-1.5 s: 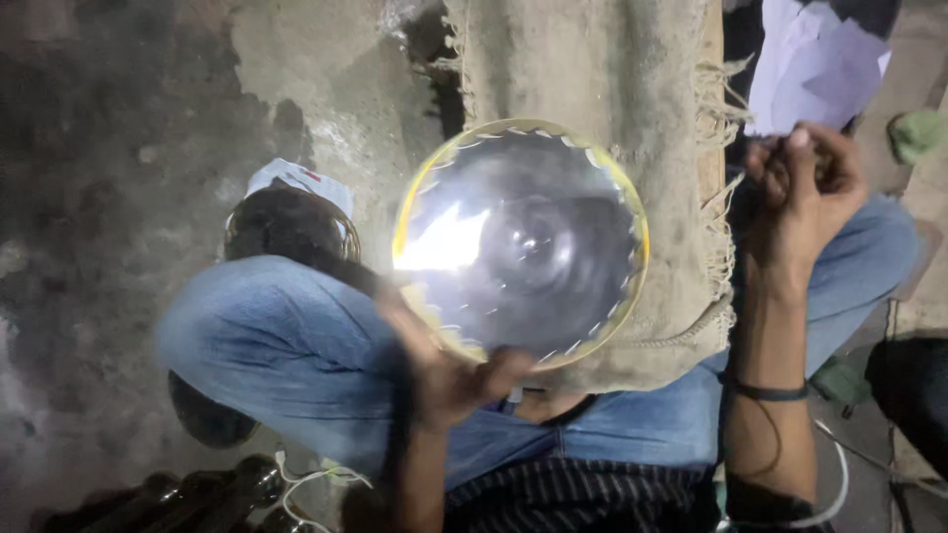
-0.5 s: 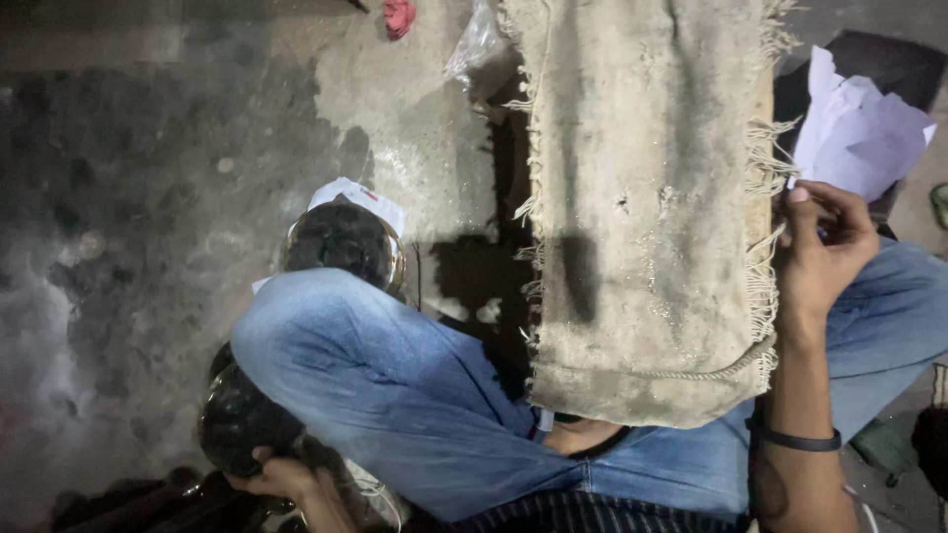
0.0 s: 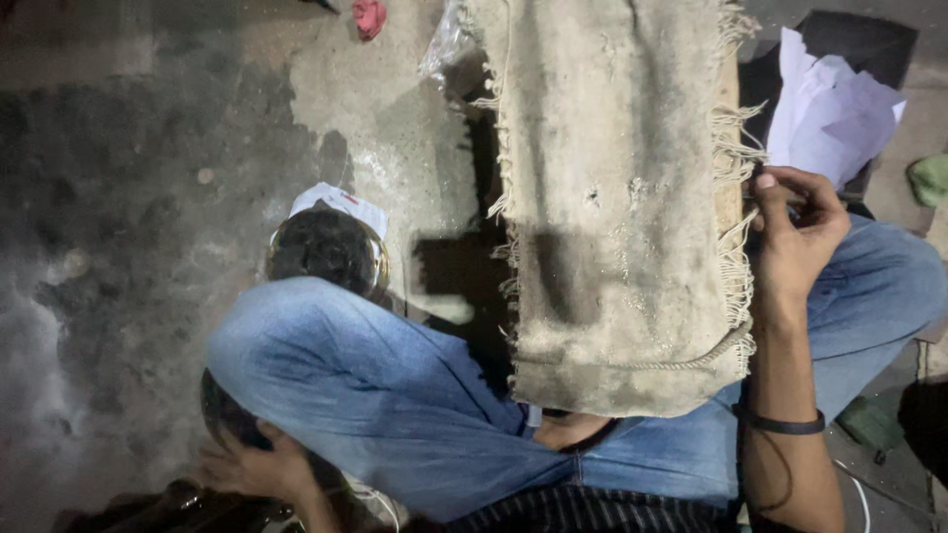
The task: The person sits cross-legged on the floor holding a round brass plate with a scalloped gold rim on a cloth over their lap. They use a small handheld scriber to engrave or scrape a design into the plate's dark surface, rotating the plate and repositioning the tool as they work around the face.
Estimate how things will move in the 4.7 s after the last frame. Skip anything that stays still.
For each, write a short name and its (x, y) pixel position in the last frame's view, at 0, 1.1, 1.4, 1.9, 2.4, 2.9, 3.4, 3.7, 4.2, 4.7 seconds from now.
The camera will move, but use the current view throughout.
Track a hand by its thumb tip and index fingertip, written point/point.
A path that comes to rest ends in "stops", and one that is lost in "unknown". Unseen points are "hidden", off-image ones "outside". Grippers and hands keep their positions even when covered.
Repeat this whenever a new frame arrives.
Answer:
round brass plate with scalloped gold rim: (324, 255) (294, 278) (164, 293) (552, 77) outside (851, 138) (791, 146) (720, 166) (599, 232) (604, 234)
white paper sheet with dark print: hidden hidden hidden hidden hidden outside outside (902, 90) (827, 109) (825, 111)
left hand: (242, 389)/(214, 387) (238, 339)/(237, 324) (155, 313)/(99, 335) (404, 112)/(379, 67) (843, 57)/outside (747, 110)/(742, 59) (713, 122)/(708, 79) (626, 167)/(619, 126) (515, 252)/(492, 212) (522, 259)/(506, 204)
right hand: (762, 158)/(767, 154) (758, 154)/(763, 149) (761, 150)/(765, 145) (779, 150)/(779, 145) (878, 138)/(840, 109) (947, 211)/(860, 102) (926, 170)/(851, 113) (876, 143)/(834, 139) (840, 110)/(886, 98) (867, 112)/(913, 71)

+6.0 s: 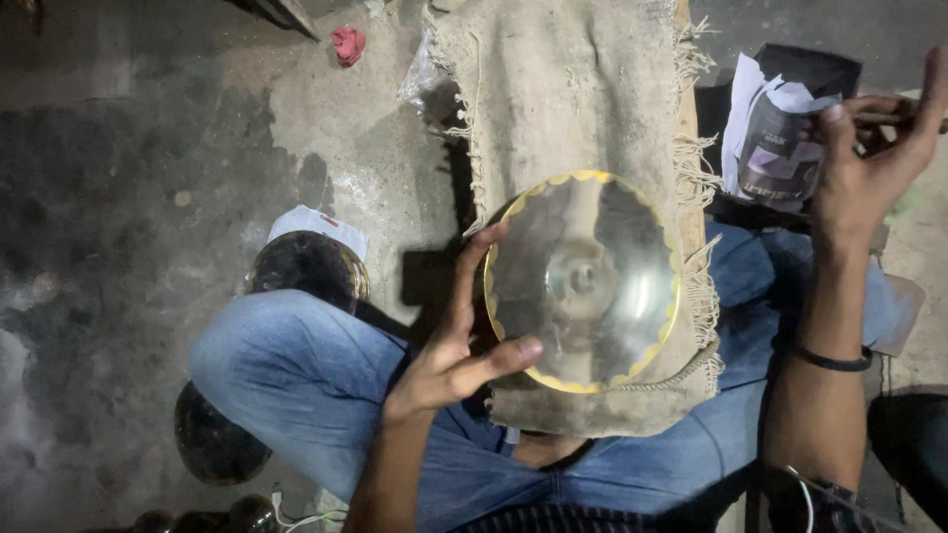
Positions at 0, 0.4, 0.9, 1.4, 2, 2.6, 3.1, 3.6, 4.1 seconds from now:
round brass plate with scalloped gold rim: (582, 281) (563, 298) (579, 317) (570, 315) (575, 316) (579, 315) (579, 315) (579, 317) (565, 301)
small handheld scriber: (880, 117) (810, 182) (731, 259) (723, 250) (718, 239) (713, 232) (708, 228) (709, 224) (759, 239)
left hand: (531, 350)/(494, 228) (494, 336)/(486, 238) (521, 377)/(506, 263) (537, 409)/(489, 269) (558, 433)/(497, 279) (565, 433)/(503, 292) (565, 436)/(500, 299) (565, 440)/(497, 299) (564, 425)/(481, 296)
right hand: (825, 104)/outside (771, 175)/(822, 126) (683, 267)/(703, 228) (676, 253)/(693, 216) (671, 235)/(681, 218) (667, 234)/(673, 224) (672, 246)/(668, 230) (680, 260)/(676, 241) (695, 247)/(705, 228)

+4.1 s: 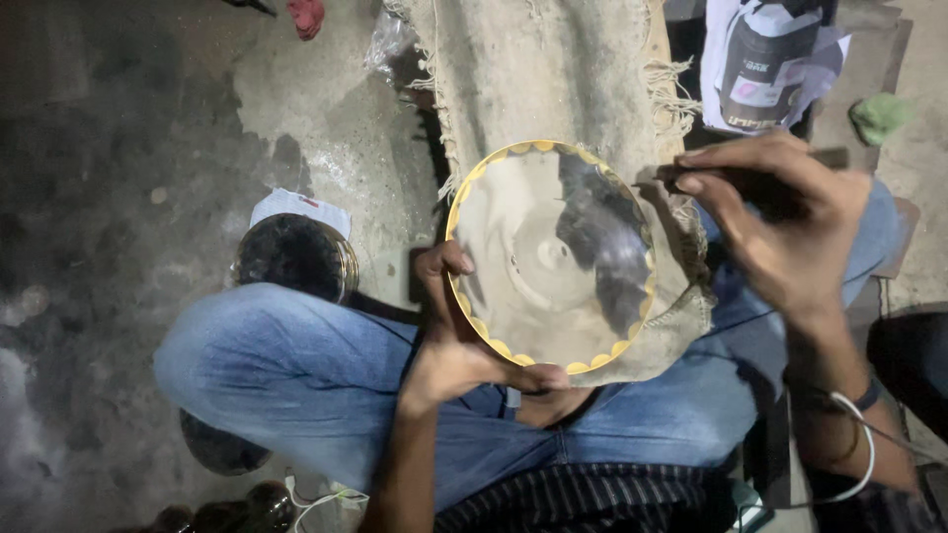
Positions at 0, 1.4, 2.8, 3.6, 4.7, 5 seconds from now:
small handheld scriber: (741, 167) (704, 163) (719, 194) (717, 173) (715, 197) (715, 191)
left hand: (560, 380)/(464, 259) (564, 391)/(482, 253) (562, 400)/(482, 264) (564, 398)/(480, 262) (564, 388)/(464, 284) (566, 387)/(466, 278)
right hand: (676, 184)/(685, 162) (661, 196)/(658, 182) (659, 195)/(663, 182) (664, 212)/(666, 196) (664, 200)/(665, 189) (660, 205)/(655, 190)

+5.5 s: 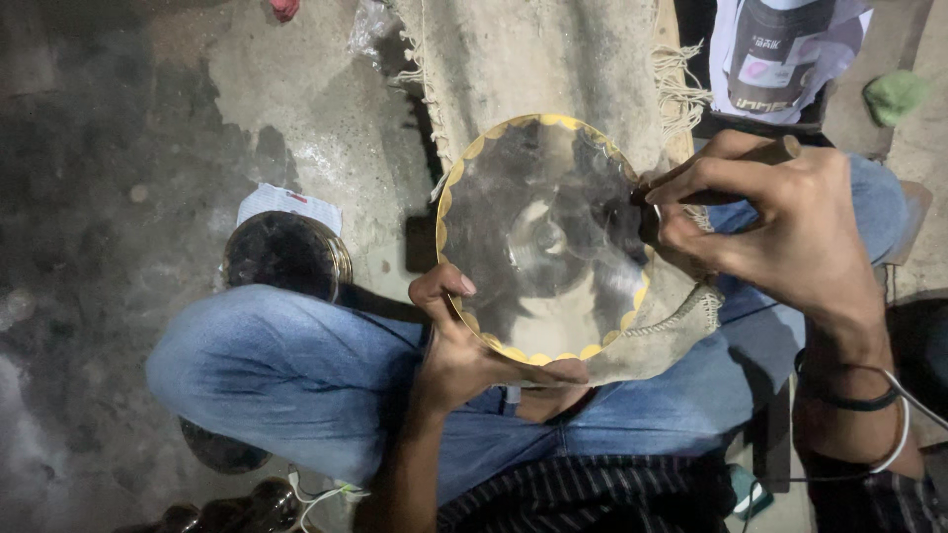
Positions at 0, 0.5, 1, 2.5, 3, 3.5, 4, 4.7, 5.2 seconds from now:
round brass plate with scalloped gold rim: (545, 240) (525, 237) (532, 233) (529, 230) (527, 227) (532, 240) (555, 257) (547, 265) (549, 266)
small handheld scriber: (715, 170) (717, 207) (718, 202) (718, 210) (717, 205) (721, 194) (733, 199) (714, 181) (712, 177)
left hand: (571, 386)/(462, 277) (573, 372)/(457, 296) (570, 374)/(461, 295) (571, 365)/(528, 334) (565, 335)/(580, 331) (531, 323)/(471, 233) (526, 375)/(457, 237) (561, 420)/(468, 276) (567, 415)/(467, 284)
right hand: (671, 208)/(669, 189) (664, 202)/(677, 191) (660, 186)/(672, 177) (663, 197)/(673, 191) (658, 210)/(662, 195) (663, 213)/(665, 198) (684, 188)/(692, 184) (650, 183)/(662, 165) (656, 188)/(652, 177)

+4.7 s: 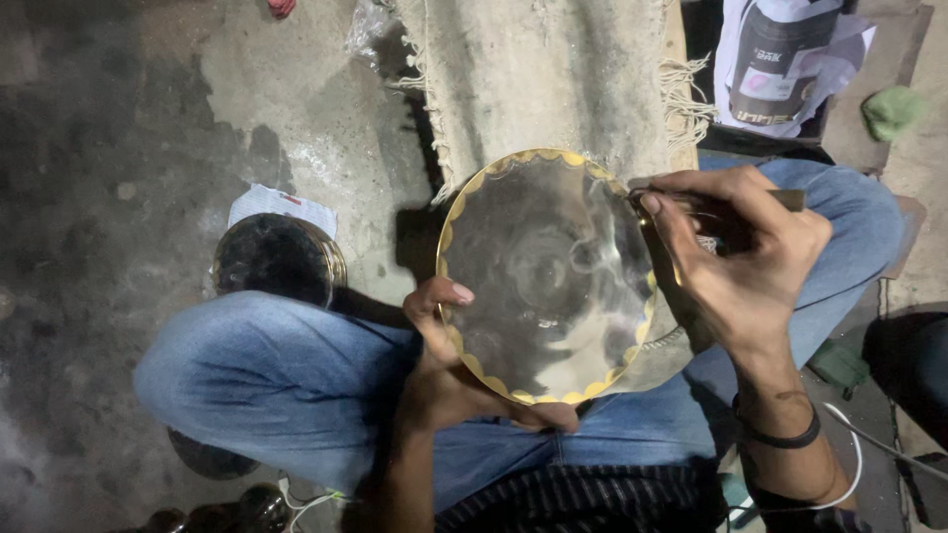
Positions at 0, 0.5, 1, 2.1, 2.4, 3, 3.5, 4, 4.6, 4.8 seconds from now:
round brass plate with scalloped gold rim: (547, 275) (549, 276) (548, 275) (544, 270) (542, 269) (536, 264) (542, 261) (543, 258) (535, 251) (540, 250)
small handheld scriber: (717, 195) (714, 191) (712, 175) (724, 219) (724, 207) (745, 218) (728, 227) (733, 221) (728, 235) (727, 233)
left hand: (559, 433)/(466, 285) (564, 427)/(465, 293) (565, 431)/(469, 284) (564, 419)/(463, 296) (565, 412)/(459, 300) (569, 402)/(478, 303) (578, 404)/(480, 295) (575, 412)/(470, 294) (548, 384)/(466, 321) (549, 382)/(465, 326)
right hand: (652, 195)/(665, 177) (658, 200)/(654, 188) (672, 218)/(667, 202) (672, 214)/(679, 200) (675, 224)/(673, 211) (682, 216)/(694, 203) (676, 214)/(681, 207) (670, 231)/(675, 215) (677, 228)/(685, 217) (674, 224)/(679, 215)

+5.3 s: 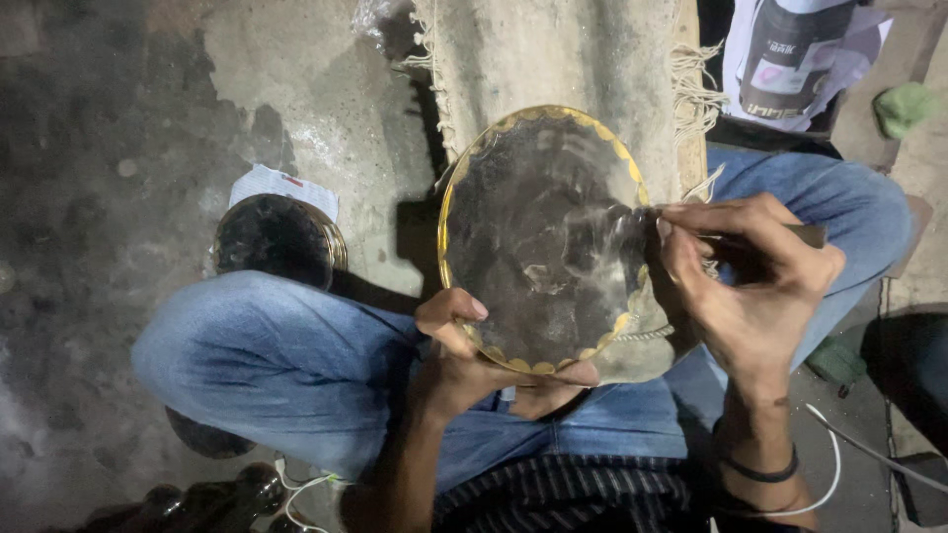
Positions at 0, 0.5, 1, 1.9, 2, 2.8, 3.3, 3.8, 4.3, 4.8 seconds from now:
round brass plate with scalloped gold rim: (545, 240) (528, 230) (534, 231) (536, 228) (535, 229) (564, 245) (553, 251) (558, 251) (557, 248) (538, 237)
small handheld scriber: (736, 225) (745, 226) (727, 228) (728, 221) (726, 219) (745, 205) (738, 207) (743, 207) (741, 200) (741, 219)
left hand: (554, 368)/(470, 315) (544, 363)/(462, 325) (554, 362)/(470, 323) (557, 359)/(496, 312) (556, 358)/(493, 309) (559, 363)/(502, 273) (571, 395)/(477, 288) (571, 401)/(481, 296) (572, 396)/(478, 293) (564, 385)/(462, 289)
right hand: (672, 228)/(679, 212) (690, 216)/(701, 204) (671, 211)/(681, 207) (668, 228)/(667, 212) (666, 229)/(665, 210) (693, 204)/(703, 189) (680, 203)/(689, 195) (682, 210)/(683, 197) (682, 230)/(682, 211) (690, 212)/(704, 192)

